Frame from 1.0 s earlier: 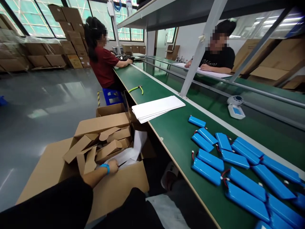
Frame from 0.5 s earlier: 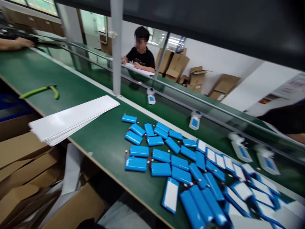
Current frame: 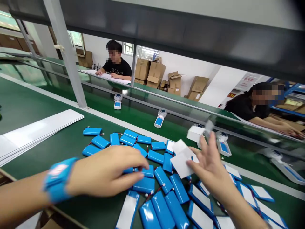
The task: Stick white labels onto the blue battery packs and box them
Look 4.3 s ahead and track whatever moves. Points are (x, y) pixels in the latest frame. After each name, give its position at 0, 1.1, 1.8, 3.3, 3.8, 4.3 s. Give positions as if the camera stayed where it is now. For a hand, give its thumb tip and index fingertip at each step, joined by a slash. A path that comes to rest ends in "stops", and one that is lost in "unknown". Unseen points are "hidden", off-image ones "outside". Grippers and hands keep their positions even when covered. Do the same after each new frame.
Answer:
bunch of white labels: (190, 149) (171, 134) hidden hidden hidden hidden
white label: (182, 164) (156, 147) (158, 158) hidden hidden hidden
white label: hidden hidden hidden hidden (184, 161) (185, 169)
left hand: (134, 175)/(138, 173) (150, 149)/(146, 153) (155, 155)/(161, 155) (175, 185)/(172, 171) (175, 184)/(177, 169) (176, 183)/(185, 172)
right hand: (191, 159)/(217, 136) (162, 145)/(186, 132) unknown

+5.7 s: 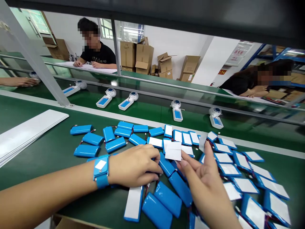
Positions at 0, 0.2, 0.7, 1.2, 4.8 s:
bunch of white labels: (179, 150) (178, 154) (181, 161) (217, 152) hidden
white label: (173, 153) (167, 155) (167, 160) (166, 165) hidden
left hand: (157, 179)/(164, 175) (155, 178)/(161, 176) (154, 163)/(165, 160) (154, 171)/(164, 164) outside/(207, 175)
right hand: (183, 157)/(206, 144) (171, 168)/(198, 158) (169, 178)/(197, 168) (210, 167)/(285, 154) (198, 189)/(207, 171)

